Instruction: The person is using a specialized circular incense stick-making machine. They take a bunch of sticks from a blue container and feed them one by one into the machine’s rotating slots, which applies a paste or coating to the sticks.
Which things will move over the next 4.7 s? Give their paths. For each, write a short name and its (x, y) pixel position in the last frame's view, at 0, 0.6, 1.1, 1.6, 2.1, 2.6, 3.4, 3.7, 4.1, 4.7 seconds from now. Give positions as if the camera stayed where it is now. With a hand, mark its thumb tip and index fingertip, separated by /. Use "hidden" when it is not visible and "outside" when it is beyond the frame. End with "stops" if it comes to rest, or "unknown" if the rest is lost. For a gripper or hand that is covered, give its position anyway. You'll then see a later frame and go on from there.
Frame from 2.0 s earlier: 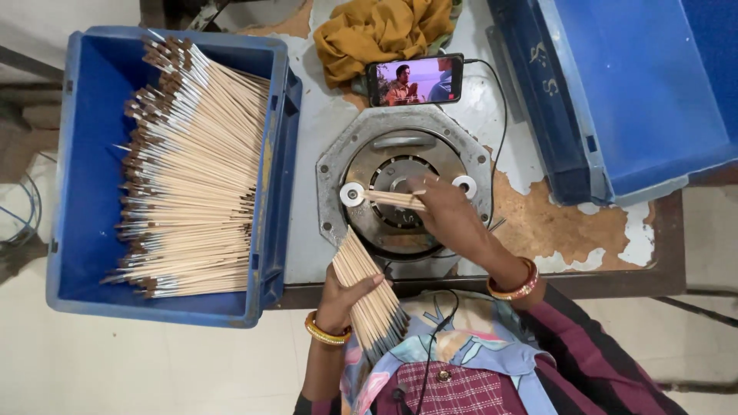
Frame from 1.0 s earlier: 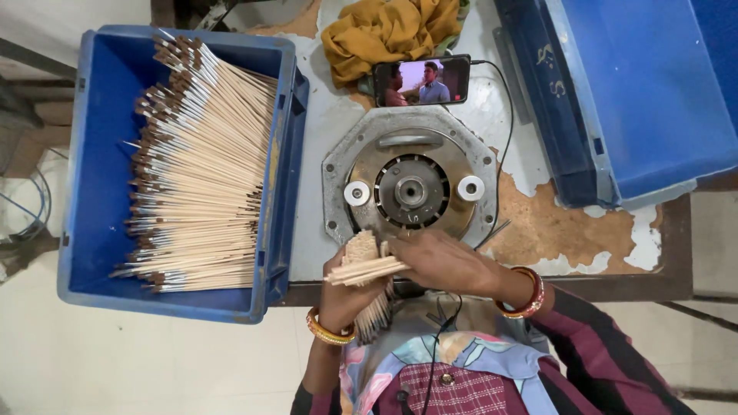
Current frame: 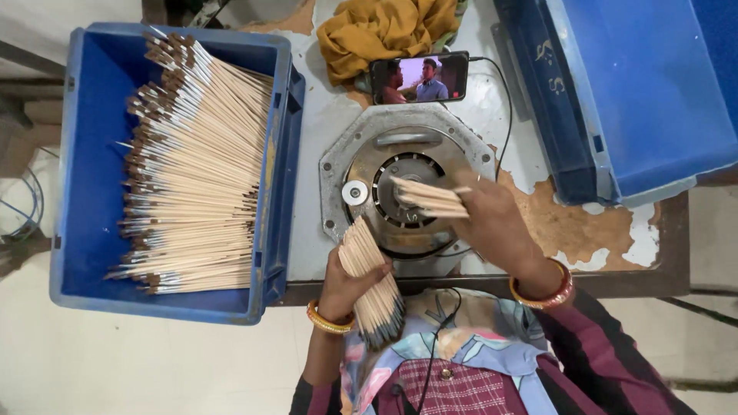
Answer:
large bundle of wooden-handled brushes: (370, 282) (369, 286) (368, 298) (367, 286) (367, 298) (374, 300) (378, 300) (374, 293) (373, 286) (366, 284)
small bunch of wooden-handled brushes: (447, 203) (397, 255) (413, 198) (438, 230) (421, 201) (417, 205) (419, 207) (418, 200) (454, 206) (389, 267)
left hand: (386, 269)/(379, 254) (389, 275)/(384, 253) (374, 278)/(367, 262) (384, 272)/(375, 252) (377, 280)/(370, 267) (365, 264)/(370, 255) (380, 271)/(377, 258) (384, 276)/(377, 261) (388, 273)/(384, 260) (390, 277)/(379, 252)
right hand: (431, 222)/(426, 204) (407, 250)/(398, 228) (429, 200)/(420, 180) (435, 253)/(419, 231) (427, 208)/(420, 193) (435, 197)/(424, 185) (435, 203)/(422, 186) (426, 209)/(415, 192) (446, 219)/(451, 204) (405, 262)/(387, 242)

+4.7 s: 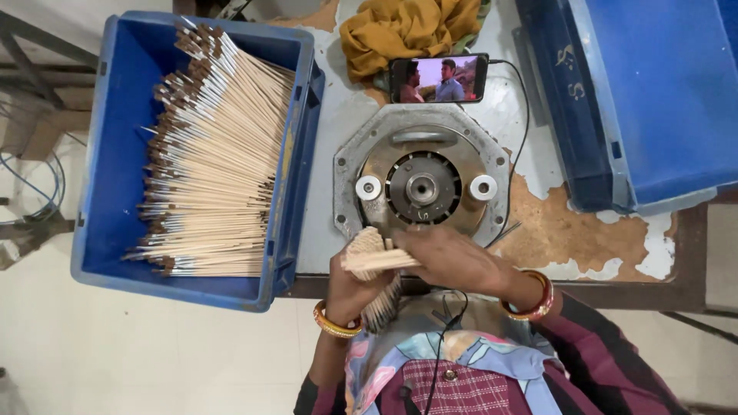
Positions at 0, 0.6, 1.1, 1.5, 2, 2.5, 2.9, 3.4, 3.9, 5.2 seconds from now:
large bundle of wooden-handled brushes: (374, 277) (372, 285) (376, 282) (376, 284) (380, 282) (381, 270) (380, 281) (390, 283) (392, 296) (383, 287)
small bunch of wooden-handled brushes: (398, 259) (424, 193) (436, 195) (432, 191) (431, 197) (406, 254) (428, 194) (444, 207) (434, 220) (680, 159)
left hand: (397, 270)/(387, 245) (384, 269)/(377, 254) (390, 264)/(380, 252) (385, 269)/(380, 253) (380, 255)/(380, 245) (402, 269)/(396, 243) (384, 256)/(377, 244) (397, 273)/(392, 251) (409, 290)/(401, 262) (403, 287)/(390, 255)
right hand: (413, 256)/(397, 234) (435, 198)/(426, 178) (453, 201)/(447, 177) (436, 200)/(430, 185) (446, 195)/(431, 174) (419, 258)/(408, 238) (443, 195)/(428, 171) (423, 236)/(430, 237) (412, 245)/(430, 246) (410, 274)/(407, 255)

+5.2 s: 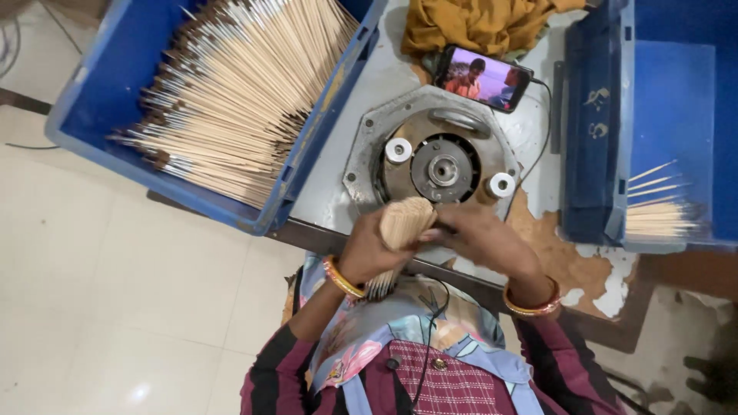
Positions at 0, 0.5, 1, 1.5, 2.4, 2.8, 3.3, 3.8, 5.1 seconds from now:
large bundle of wooden-handled brushes: (395, 242) (369, 240) (373, 246) (378, 247) (379, 247) (391, 231) (374, 250) (379, 242) (367, 251)
small bunch of wooden-handled brushes: hidden (493, 170) (499, 154) (459, 164) (450, 171) (440, 212) (460, 168) (428, 198) (456, 169)
left hand: (416, 246)/(410, 214) (375, 204)/(378, 200) (387, 226)/(381, 209) (389, 213)/(390, 205) (386, 233)/(386, 223) (414, 234)/(416, 199) (388, 236)/(384, 219) (397, 229)/(393, 217) (377, 230)/(376, 215)
right hand: (433, 232)/(435, 214) (505, 172)/(498, 172) (481, 170)/(469, 169) (466, 175)/(470, 156) (463, 178)/(463, 158) (441, 233)/(441, 220) (455, 179)/(452, 171) (431, 214)/(430, 197) (465, 183)/(466, 170)

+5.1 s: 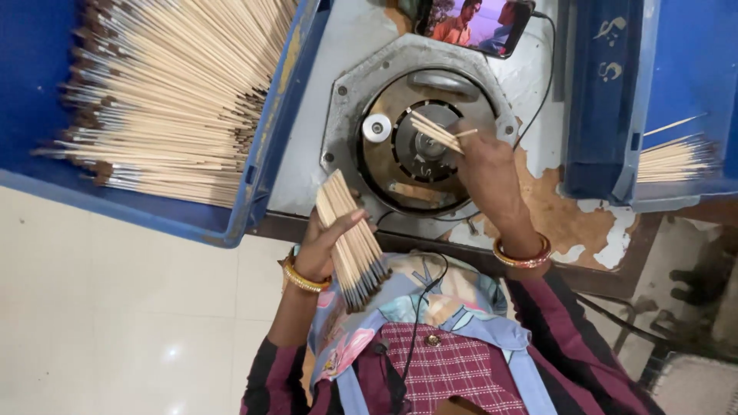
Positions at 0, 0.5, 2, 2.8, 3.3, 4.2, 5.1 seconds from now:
large bundle of wooden-handled brushes: (351, 240) (368, 229) (355, 238) (353, 239) (364, 219) (364, 236) (358, 233)
small bunch of wooden-handled brushes: (445, 137) (396, 214) (434, 138) (434, 139) (479, 142) (436, 138) (435, 137)
left hand: (360, 215)/(357, 197) (391, 225)/(389, 198) (357, 215)/(360, 201) (356, 211)/(359, 206) (383, 211)/(377, 194) (381, 215)/(376, 201) (361, 200)/(365, 195)
right hand: (456, 153)/(456, 138) (408, 219)/(398, 181) (452, 144)/(449, 129) (453, 149)/(451, 124) (479, 163)/(482, 145) (463, 154)/(457, 127) (457, 149)/(452, 120)

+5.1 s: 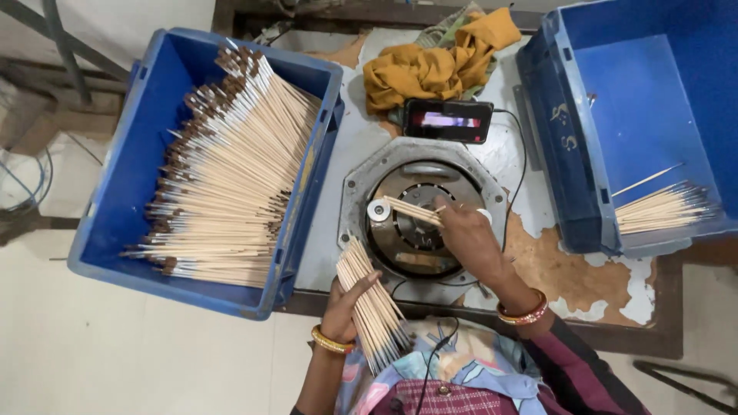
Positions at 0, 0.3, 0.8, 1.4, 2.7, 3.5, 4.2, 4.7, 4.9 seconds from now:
small bunch of wooden-handled brushes: (426, 216) (420, 238) (429, 214) (459, 238) (425, 233) (424, 238) (427, 213) (430, 220) (422, 220)
left hand: (371, 274)/(375, 270) (386, 290)/(378, 271) (371, 277)/(371, 264) (388, 281)/(384, 268) (386, 285)/(378, 269) (387, 286)/(382, 274) (380, 286)/(377, 277) (388, 282)/(387, 268) (377, 284)/(377, 276)
right hand: (445, 223)/(436, 201) (431, 238)/(423, 213) (447, 221)/(440, 198) (447, 255)/(438, 237) (440, 236)/(428, 210) (431, 236)/(428, 217) (438, 226)/(433, 205) (448, 223)/(439, 207) (440, 222)/(433, 205)

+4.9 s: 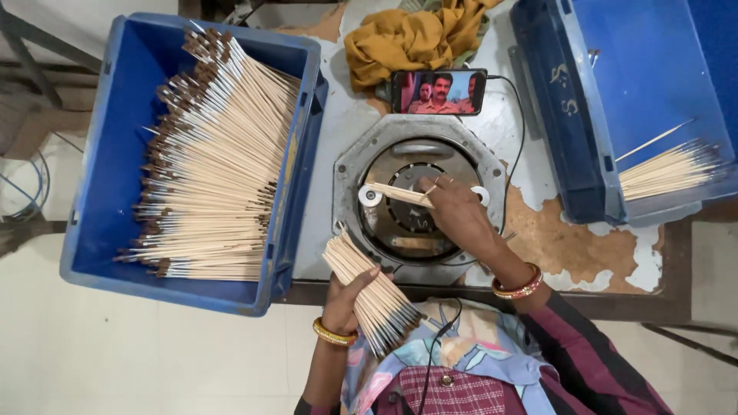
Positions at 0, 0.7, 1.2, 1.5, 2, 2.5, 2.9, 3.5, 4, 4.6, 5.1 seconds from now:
large bundle of wooden-handled brushes: (369, 294) (371, 285) (370, 280) (370, 287) (371, 276) (368, 285) (369, 275) (370, 283) (371, 281) (364, 264) (374, 285)
small bunch of wooden-handled brushes: (415, 198) (420, 193) (416, 244) (420, 194) (407, 248) (416, 192) (450, 220) (409, 228) (417, 194) (455, 194) (423, 203)
left hand: (373, 268)/(373, 259) (378, 267)/(373, 254) (395, 268)/(390, 248) (370, 259)/(374, 251) (394, 270)/(390, 249) (373, 267)/(372, 258) (389, 265)/(386, 249) (385, 274)/(376, 257) (368, 258)/(369, 250) (387, 261)/(378, 251) (389, 270)/(383, 257)
right hand: (434, 199)/(425, 183) (442, 199)/(430, 177) (427, 255)/(419, 242) (441, 199)/(425, 175) (419, 262)/(410, 240) (431, 199)/(418, 180) (437, 247)/(431, 228) (418, 231)/(414, 193) (437, 200)/(426, 176) (445, 220)/(438, 188) (429, 205)/(424, 188)

